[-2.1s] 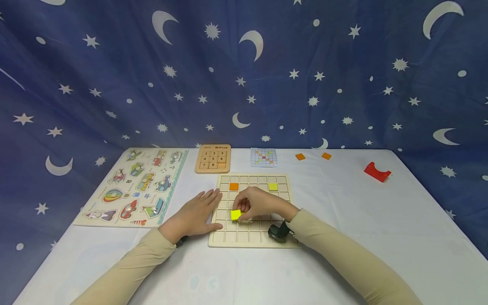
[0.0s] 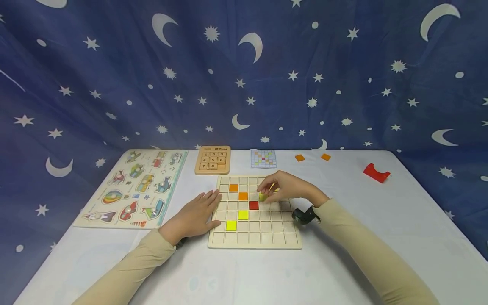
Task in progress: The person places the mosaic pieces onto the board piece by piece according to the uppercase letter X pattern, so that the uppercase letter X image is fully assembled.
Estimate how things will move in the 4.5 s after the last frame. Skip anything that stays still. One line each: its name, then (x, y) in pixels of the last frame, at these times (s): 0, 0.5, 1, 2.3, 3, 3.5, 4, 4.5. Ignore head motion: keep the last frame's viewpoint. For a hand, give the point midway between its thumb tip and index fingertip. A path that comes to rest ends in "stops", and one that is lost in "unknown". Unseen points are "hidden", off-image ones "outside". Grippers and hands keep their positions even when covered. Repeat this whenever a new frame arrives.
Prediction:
right hand: (261, 198) (278, 182) (295, 166) (299, 156) (298, 161) (297, 163) stops

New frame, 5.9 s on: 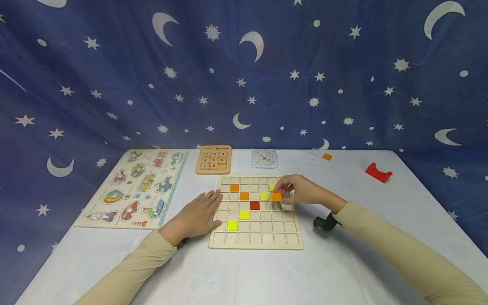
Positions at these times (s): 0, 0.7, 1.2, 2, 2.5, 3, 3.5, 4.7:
orange square mosaic tile: (276, 197) (268, 212) (266, 214) stops
right hand: (277, 199) (268, 214) (267, 216) (268, 216) (269, 214) (279, 197) (300, 179) (328, 156)

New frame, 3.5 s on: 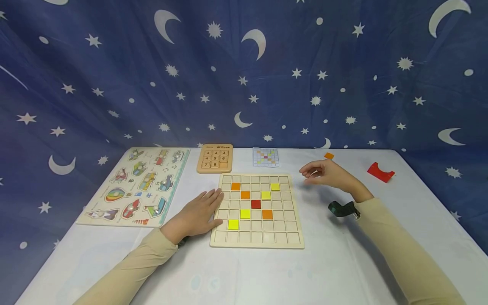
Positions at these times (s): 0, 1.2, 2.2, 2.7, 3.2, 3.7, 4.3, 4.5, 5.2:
orange square mosaic tile: (329, 156) (329, 156) (327, 157) (324, 160) (324, 161) (323, 164) (321, 165) (320, 165) (306, 178)
right hand: (301, 178) (329, 156) (327, 158) (326, 159) (323, 162) (320, 164) (320, 166) (319, 166) (306, 181)

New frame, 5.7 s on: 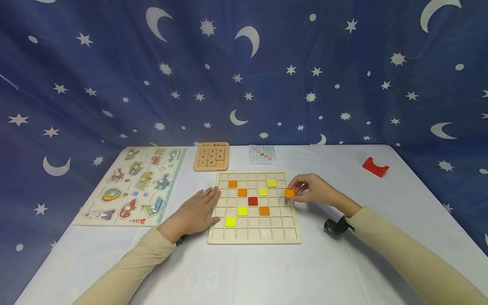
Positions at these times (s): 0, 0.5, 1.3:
orange square mosaic tile: (290, 193) (280, 213) (277, 221)
right hand: (289, 196) (280, 215) (277, 223)

